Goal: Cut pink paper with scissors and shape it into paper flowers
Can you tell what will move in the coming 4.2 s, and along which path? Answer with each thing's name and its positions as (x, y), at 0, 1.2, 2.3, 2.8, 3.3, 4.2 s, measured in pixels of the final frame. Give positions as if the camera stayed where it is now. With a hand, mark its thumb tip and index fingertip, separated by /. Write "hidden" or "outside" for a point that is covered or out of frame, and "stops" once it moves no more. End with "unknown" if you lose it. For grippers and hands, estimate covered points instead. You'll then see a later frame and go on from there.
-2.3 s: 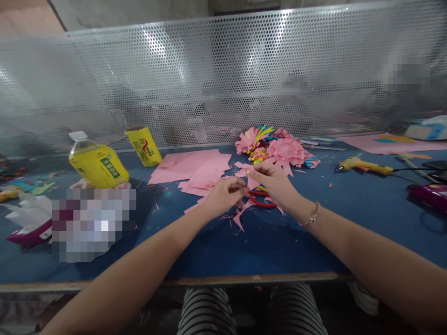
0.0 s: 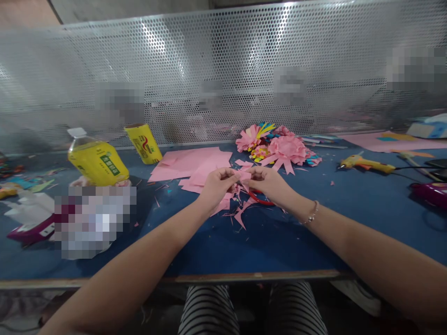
left hand: (242, 176)/(238, 178) (235, 170)/(234, 179) (241, 178)/(237, 181) (240, 182)/(235, 185) (234, 176)/(231, 179) (245, 179)/(241, 180)
right hand: (242, 183)/(244, 179) (243, 182)/(247, 182) (239, 182)/(248, 185) (241, 183)/(256, 183) (251, 170)/(252, 173) (246, 172)/(248, 174)

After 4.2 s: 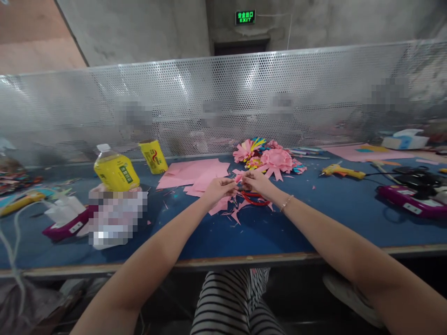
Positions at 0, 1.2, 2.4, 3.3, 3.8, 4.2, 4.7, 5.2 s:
right hand: (240, 178)/(243, 179) (239, 184)/(239, 176) (241, 187)/(238, 180) (236, 187)/(237, 184) (240, 185)/(241, 182) (241, 184)/(238, 180) (241, 175)/(238, 174) (238, 180)/(237, 181)

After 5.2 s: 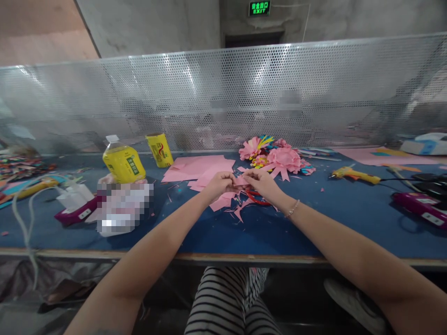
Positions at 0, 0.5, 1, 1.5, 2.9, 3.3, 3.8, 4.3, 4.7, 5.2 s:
left hand: (233, 186)/(235, 183) (241, 181)/(237, 179) stops

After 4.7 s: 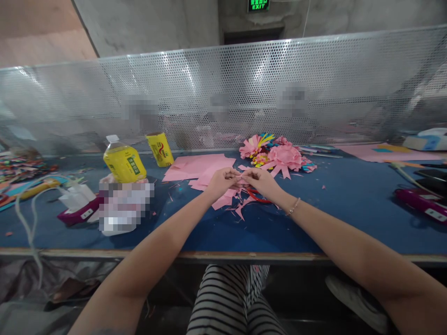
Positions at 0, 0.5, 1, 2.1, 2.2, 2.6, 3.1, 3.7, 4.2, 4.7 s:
left hand: (242, 178)/(240, 176) (242, 178)/(239, 177) (242, 178)/(240, 178) (241, 179)/(239, 181) (241, 179)/(239, 181) (239, 179)/(237, 181) (232, 170)/(229, 172) (238, 185)/(238, 185) (239, 179)/(237, 183) (239, 181)/(239, 182)

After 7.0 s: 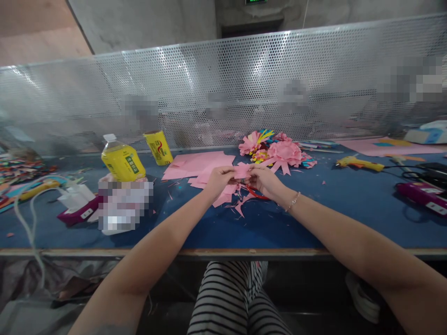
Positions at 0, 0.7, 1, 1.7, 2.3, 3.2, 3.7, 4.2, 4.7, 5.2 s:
left hand: (237, 174)/(240, 172) (235, 175)/(241, 170) (240, 170)/(240, 172) (243, 175)/(239, 174) (243, 176)/(238, 174) (241, 174)/(237, 173) (242, 175)/(237, 174) (246, 177)/(241, 177) (241, 176)/(236, 175) (241, 176)/(238, 178)
right hand: (248, 175)/(248, 170) (242, 172)/(245, 173) (243, 172)/(245, 173) (243, 171)/(243, 176) (242, 173)/(243, 177) (242, 174)/(242, 176) (242, 174)/(242, 176) (243, 174)/(243, 177) (246, 171)/(248, 176) (244, 175)/(245, 180)

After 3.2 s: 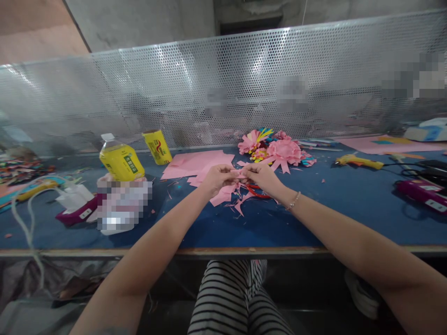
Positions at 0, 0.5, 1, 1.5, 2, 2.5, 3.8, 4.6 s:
left hand: (240, 173)/(236, 172) (240, 173)/(236, 173) (245, 176)/(240, 176) (240, 175)/(235, 174) (240, 174)/(237, 177) (230, 169)/(227, 173) (240, 173)/(234, 176) (240, 173)/(234, 176)
right hand: (241, 172)/(241, 175) (241, 173)/(241, 175) (242, 172)/(242, 176) (245, 170)/(247, 175) (243, 174)/(244, 179) (250, 167)/(252, 171) (242, 173)/(241, 171) (240, 174)/(243, 177)

